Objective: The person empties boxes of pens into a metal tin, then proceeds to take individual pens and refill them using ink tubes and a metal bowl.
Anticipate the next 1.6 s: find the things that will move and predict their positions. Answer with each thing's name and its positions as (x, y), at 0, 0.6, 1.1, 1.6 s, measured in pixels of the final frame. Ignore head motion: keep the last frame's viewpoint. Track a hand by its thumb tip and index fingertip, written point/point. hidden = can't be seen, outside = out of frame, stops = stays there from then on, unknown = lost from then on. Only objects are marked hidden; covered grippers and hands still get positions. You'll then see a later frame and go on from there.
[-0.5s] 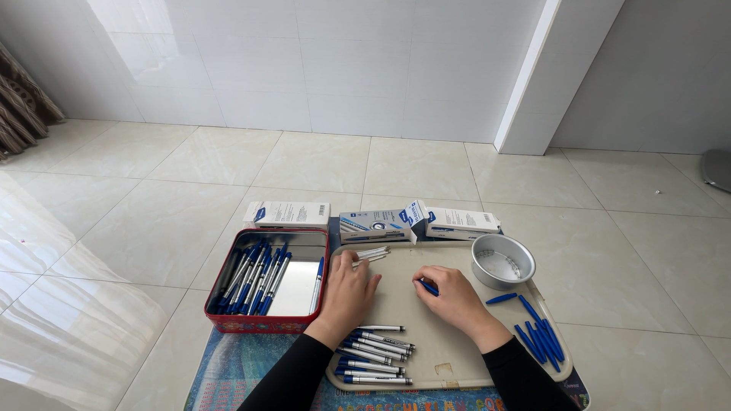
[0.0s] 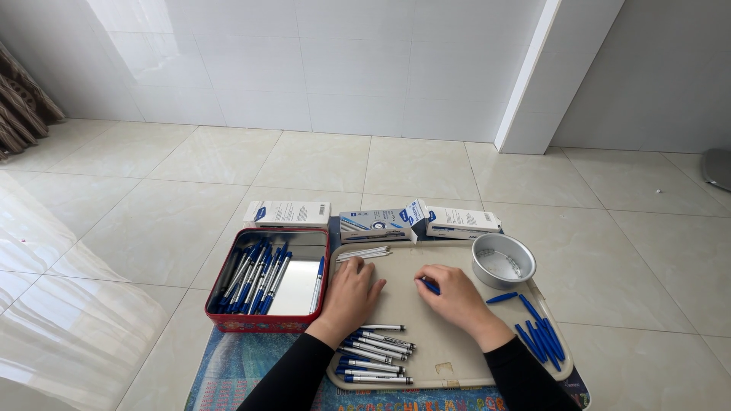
blue pen barrel: (429, 285) (483, 290) (530, 295) hidden
right hand: (421, 281)/(415, 279) (511, 266)/(504, 261) (517, 296)/(525, 300) (509, 306)/(513, 304)

